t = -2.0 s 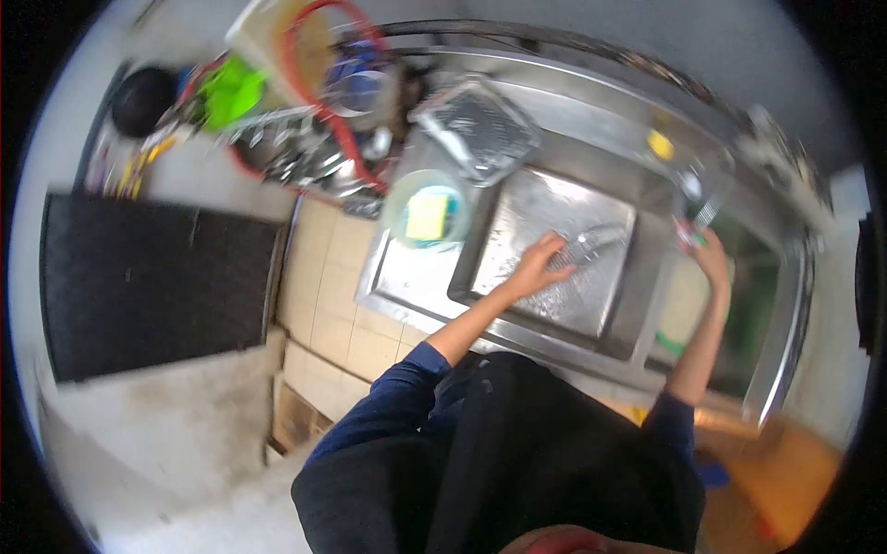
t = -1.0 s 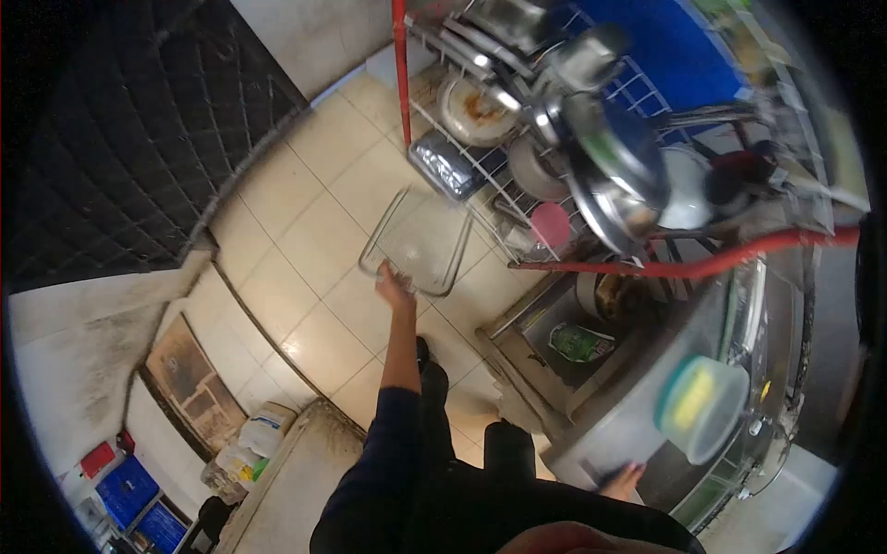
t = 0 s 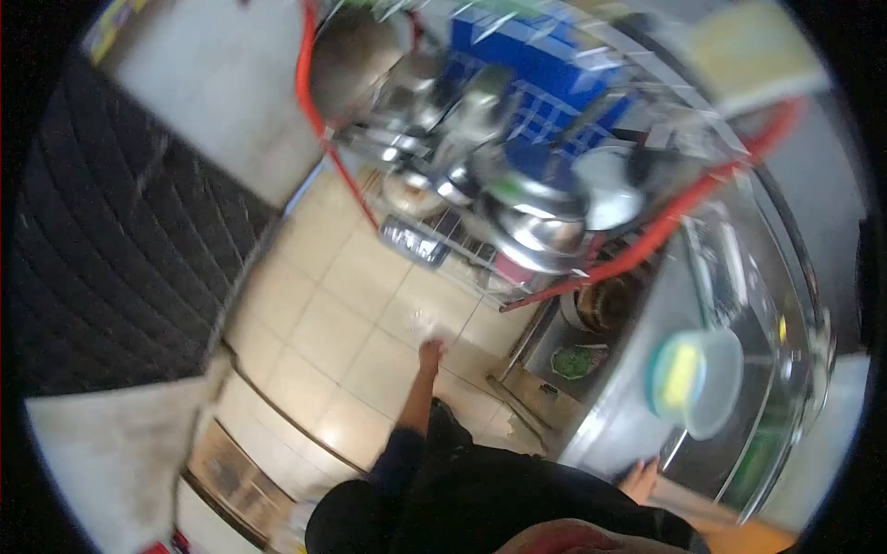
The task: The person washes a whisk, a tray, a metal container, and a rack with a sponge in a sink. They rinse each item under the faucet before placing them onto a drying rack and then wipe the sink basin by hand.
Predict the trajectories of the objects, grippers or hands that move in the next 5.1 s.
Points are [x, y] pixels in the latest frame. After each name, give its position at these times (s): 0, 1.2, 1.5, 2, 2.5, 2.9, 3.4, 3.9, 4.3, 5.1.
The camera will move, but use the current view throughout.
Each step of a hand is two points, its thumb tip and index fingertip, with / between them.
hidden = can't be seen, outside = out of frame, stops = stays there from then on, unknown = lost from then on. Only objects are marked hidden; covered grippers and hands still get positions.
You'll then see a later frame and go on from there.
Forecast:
rectangular metal tray: [721, 274] [721, 274] [717, 274] [717, 263] [791, 284] [800, 395] [765, 400] [775, 391] [787, 389] [770, 383]
flexible faucet sprayer: hidden [790, 430] [789, 429] [787, 429] [787, 429] [788, 393] [790, 382] [786, 392] [783, 386] [783, 386]
left hand: [438, 341]/[440, 341] [672, 214]/[665, 203] [676, 194]/[667, 177] [662, 210]/[655, 195] [760, 222]/[746, 207] [791, 376]/[788, 372] [759, 385]/[750, 383] [769, 381]/[764, 369] [779, 384]/[775, 375] [778, 391]/[776, 376]
right hand: [640, 461]/[656, 455] [803, 436]/[806, 429] [803, 436]/[805, 428] [800, 430]/[800, 423] [802, 430]/[803, 423] [808, 405]/[809, 394] [813, 395]/[811, 383] [810, 402]/[806, 391] [801, 409]/[801, 382] [737, 403]/[753, 388]

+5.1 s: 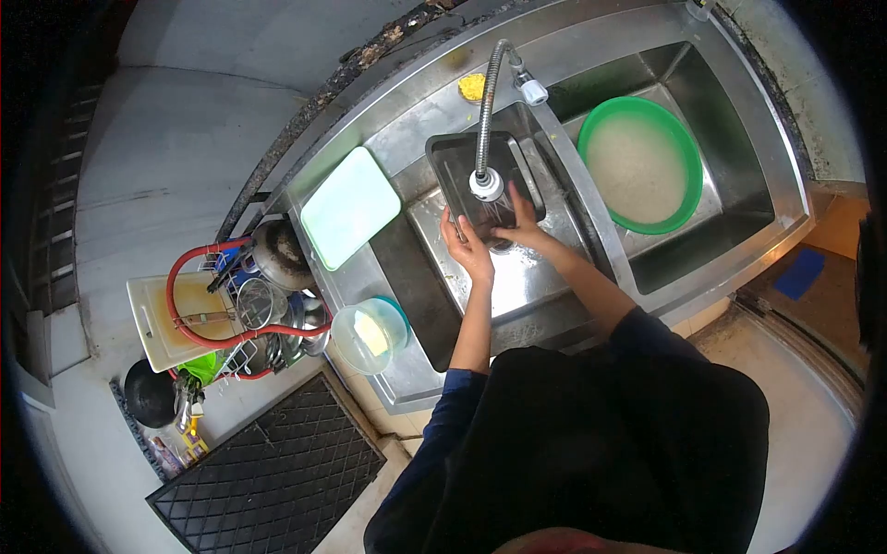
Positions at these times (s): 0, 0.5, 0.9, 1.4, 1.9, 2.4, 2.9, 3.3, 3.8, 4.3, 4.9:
rectangular metal tray: [484, 187] [479, 189] [484, 203] [491, 206] [495, 216] [485, 218] [511, 239] [516, 227] [493, 210] [486, 221] [497, 212]
flexible faucet sprayer: [485, 183] [485, 183] [484, 183] [485, 195] [476, 183] [486, 181] [486, 181] [478, 180] [484, 200] [485, 196] [477, 201]
left hand: [462, 218]/[448, 208] [458, 219]/[455, 214] [460, 217]/[451, 209] [453, 219]/[457, 227] [462, 233]/[465, 230] [447, 238]/[447, 240] [469, 232]/[467, 233] [487, 208]/[493, 209] [456, 217]/[440, 204] [454, 227]/[439, 224] [480, 236]/[482, 227]
right hand: [496, 231]/[515, 180] [503, 226]/[534, 185] [487, 197]/[474, 166] [488, 212]/[468, 193] [477, 198]/[461, 168] [495, 231]/[487, 225] [496, 157]/[485, 149] [475, 194]/[462, 173] [490, 210]/[473, 194] [483, 204]/[472, 183] [474, 206]/[462, 190]

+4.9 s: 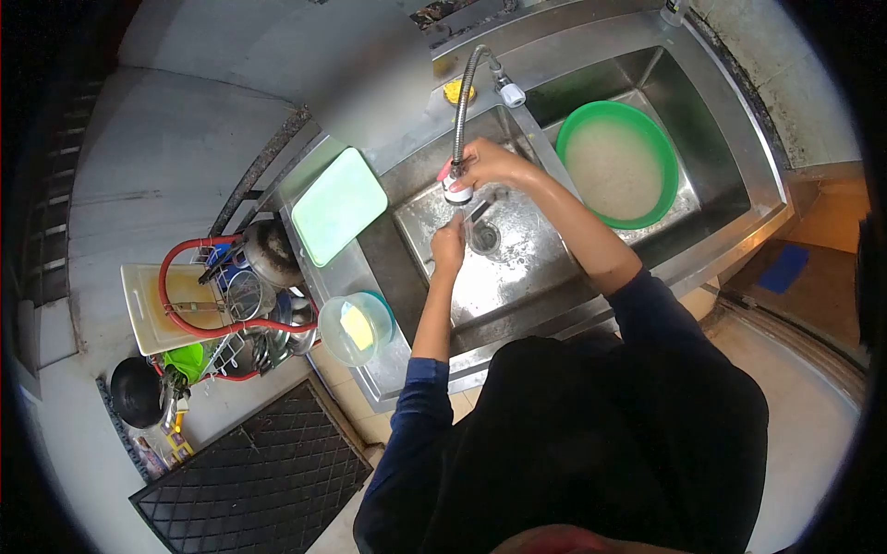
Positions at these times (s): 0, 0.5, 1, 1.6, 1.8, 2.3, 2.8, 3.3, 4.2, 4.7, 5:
rectangular metal tray: [478, 208] [466, 233] [376, 327] [349, 398] [356, 362] [345, 308] [349, 310] [355, 312] [350, 300] [350, 299] hidden
flexible faucet sprayer: [457, 187] [446, 190] [469, 170] [487, 121] hidden hidden hidden hidden hidden hidden hidden
left hand: [462, 227]/[463, 219] [472, 247]/[476, 235] [343, 363]/[341, 358] [365, 428]/[365, 429] [367, 383]/[366, 388] [353, 319]/[350, 322] [354, 321]/[351, 325] [365, 326]/[366, 332] [350, 314]/[350, 313] [383, 328]/[387, 327] [349, 393]/[346, 390]
right hand: [455, 190]/[443, 177] [448, 189]/[439, 176] [469, 176]/[462, 157] [508, 122]/[512, 105] [460, 119]/[456, 102] [401, 147]/[395, 134] [501, 166]/[493, 149] unknown

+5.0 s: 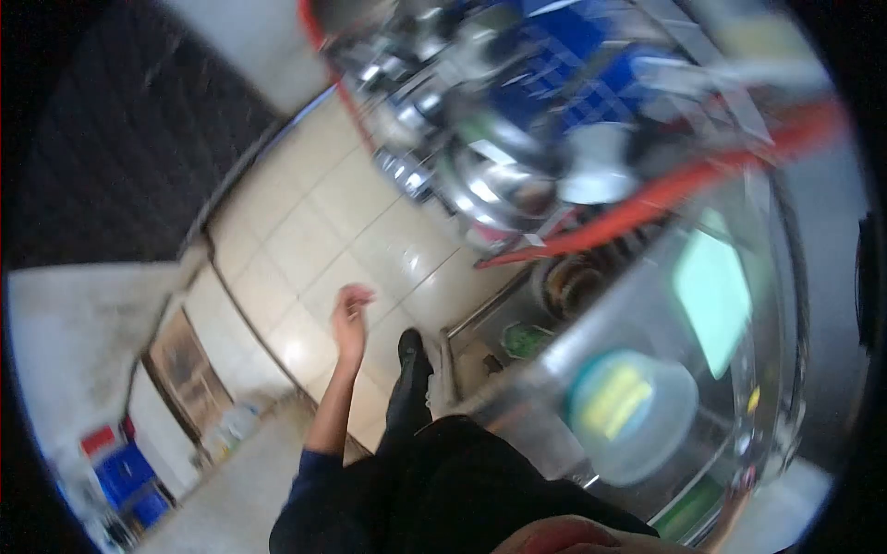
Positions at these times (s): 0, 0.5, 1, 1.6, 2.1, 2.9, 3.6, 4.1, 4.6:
mint green plastic tray: [712, 294] [717, 296] [740, 362] [686, 441] [672, 439] [690, 456] [697, 478] [691, 485] [696, 487]
flexible faucet sprayer: hidden [750, 475] [765, 491] [765, 481] [762, 512] [763, 500] [762, 511] [766, 512] [753, 512]
left hand: [362, 300]/[367, 293] [690, 290]/[683, 270] [730, 388]/[742, 352] [684, 463]/[701, 438] [697, 441]/[690, 422] [710, 452]/[716, 440] [688, 498]/[697, 501] stops
right hand: [739, 483]/[749, 470] [742, 480]/[753, 469] [756, 489]/[763, 476] [759, 475]/[763, 461] [753, 494]/[759, 476] [747, 481]/[758, 467] [750, 492]/[758, 473] [751, 493]/[761, 473] [732, 503]/[744, 486]

